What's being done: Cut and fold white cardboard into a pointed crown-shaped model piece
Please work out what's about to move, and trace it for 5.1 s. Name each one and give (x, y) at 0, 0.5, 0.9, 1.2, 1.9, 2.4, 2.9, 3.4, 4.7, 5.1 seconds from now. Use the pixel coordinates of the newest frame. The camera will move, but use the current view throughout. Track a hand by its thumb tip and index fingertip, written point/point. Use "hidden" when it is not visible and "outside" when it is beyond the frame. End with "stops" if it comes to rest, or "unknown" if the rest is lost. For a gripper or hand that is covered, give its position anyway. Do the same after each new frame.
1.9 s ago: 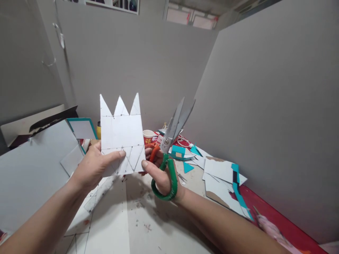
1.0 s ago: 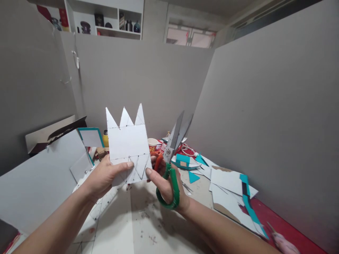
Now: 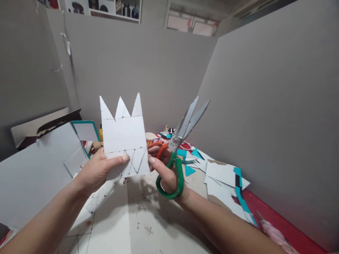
white crown-shaped cardboard: (124, 138) (121, 137) (118, 134) (118, 133) (121, 136) (121, 136) (121, 137) (88, 119) (77, 112) (78, 112)
large scissors with green and orange handles: (174, 148) (172, 146) (170, 147) (167, 149) (162, 151) (165, 152) (169, 152) (149, 158) (137, 175) (137, 175)
left hand: (131, 156)/(133, 144) (127, 154)/(129, 142) (125, 152)/(125, 138) (126, 153)/(126, 138) (126, 155)/(130, 144) (126, 155)/(130, 144) (126, 155)/(130, 143) (103, 137)/(104, 124) (93, 137)/(95, 121) (92, 137)/(95, 123)
right hand: (148, 156)/(148, 155) (149, 153)/(149, 153) (149, 155)/(148, 154) (145, 160)/(144, 158) (141, 164)/(143, 161) (142, 166)/(143, 163) (145, 164)/(142, 163) (141, 161)/(139, 167) (128, 184)/(132, 186) (127, 185)/(133, 186)

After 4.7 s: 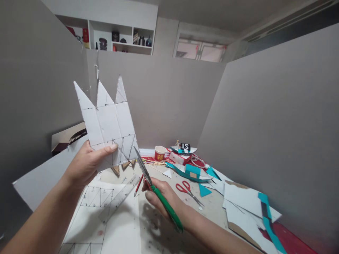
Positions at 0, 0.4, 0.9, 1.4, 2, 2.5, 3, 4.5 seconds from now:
white crown-shaped cardboard: (109, 125) (109, 125) (99, 124) (110, 128) (142, 151) (146, 158) (151, 160) (133, 137)
large scissors with green and orange handles: (153, 186) (152, 185) (151, 179) (152, 176) (161, 185) (169, 190) (169, 190) (156, 185)
left hand: (120, 146)/(119, 133) (119, 146)/(120, 134) (113, 140)/(112, 128) (119, 146)/(121, 137) (145, 165)/(146, 160) (150, 171)/(148, 166) (148, 177)/(150, 172) (136, 162)/(135, 153)
right hand: (145, 194)/(148, 197) (144, 194)/(148, 197) (143, 184)/(153, 187) (156, 181)/(158, 179) (166, 194)/(163, 186) (160, 161)/(157, 169) (156, 170)/(154, 170) (174, 197)/(171, 195)

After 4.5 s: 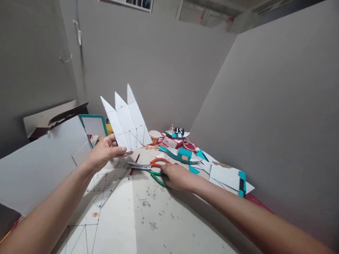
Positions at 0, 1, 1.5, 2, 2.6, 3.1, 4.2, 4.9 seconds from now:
white crown-shaped cardboard: (126, 121) (126, 113) (121, 110) (118, 109) (144, 133) (137, 183) (133, 168) (122, 164)
large scissors with green and orange handles: (149, 168) (152, 172) (161, 174) (200, 155) (209, 130) (181, 147) (186, 147) (167, 158)
left hand: (130, 148)/(128, 139) (124, 141)/(122, 138) (121, 137)/(120, 135) (124, 139)/(123, 131) (162, 180)/(156, 194) (147, 167)/(150, 167) (134, 146)/(134, 138) (120, 141)/(122, 136)
right hand: (166, 178)/(162, 176) (169, 185)/(165, 175) (173, 186)/(174, 181) (168, 164)/(172, 161) (169, 142)/(171, 137) (160, 160)/(163, 153) (162, 155)/(163, 152) (154, 165)/(153, 166)

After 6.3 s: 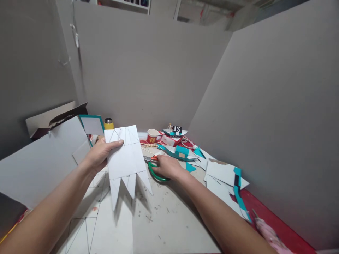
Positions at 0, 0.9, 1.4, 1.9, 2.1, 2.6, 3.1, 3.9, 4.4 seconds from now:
white crown-shaped cardboard: (126, 161) (142, 172) (142, 175) (144, 174) (143, 173) (141, 172) (143, 175) (146, 173) (144, 170)
large scissors with green and orange handles: (150, 162) hidden hidden (160, 177) stops
left hand: (126, 143)/(125, 140) (141, 161)/(141, 161) (145, 164)/(145, 159) (144, 167)/(146, 157) (144, 167)/(146, 157) (143, 165)/(144, 157) (144, 167)/(144, 161) (147, 167)/(147, 160) (144, 162)/(145, 154)
right hand: (155, 168)/(158, 165) (148, 161)/(156, 166) (148, 164)/(155, 169) (152, 158)/(149, 158) (151, 158)/(148, 156) (150, 156)/(146, 149) (160, 146)/(159, 150) (154, 155)/(153, 148) (150, 158)/(150, 148)

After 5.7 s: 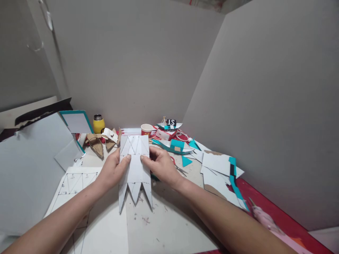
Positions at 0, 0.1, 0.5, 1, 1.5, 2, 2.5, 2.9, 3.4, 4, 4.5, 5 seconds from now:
white crown-shaped cardboard: (135, 168) (135, 168) (135, 170) (136, 175) (131, 178) (132, 200) (132, 151) (133, 159) (132, 163) (136, 159) (140, 194) (131, 167)
left hand: (132, 154)/(133, 149) (131, 154)/(133, 149) (134, 151)/(135, 141) unknown
right hand: (143, 157)/(140, 159) (143, 157)/(141, 160) (143, 159)/(141, 163) (142, 165)/(132, 152) (140, 160)/(144, 167) (146, 170)/(137, 158) (151, 146)/(152, 141) (147, 153)/(145, 148) (148, 155)/(142, 146) (150, 154)/(146, 148) (147, 173)/(142, 175) (154, 137)/(144, 143)

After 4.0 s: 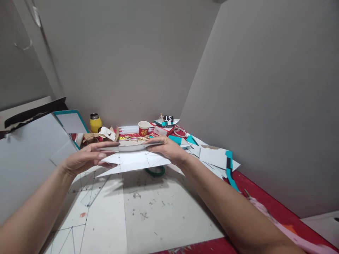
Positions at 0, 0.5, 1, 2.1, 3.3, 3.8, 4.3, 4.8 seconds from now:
white crown-shaped cardboard: (132, 157) (136, 191) (128, 165) (134, 172) (134, 174) (132, 175) (131, 181) (130, 181)
left hand: (108, 154)/(117, 143) (143, 181)/(149, 184) (133, 156)/(134, 160) (135, 157)/(141, 165) (131, 149)/(138, 151) (130, 156)/(132, 152) (130, 158)/(134, 153) (131, 157)/(133, 149)
right hand: (146, 151)/(142, 145) (144, 170)/(139, 172) (149, 134)/(140, 141) (138, 155)/(136, 157) (137, 152)/(141, 157) (140, 150)/(145, 155) (141, 147)/(143, 154) (141, 149)/(139, 152)

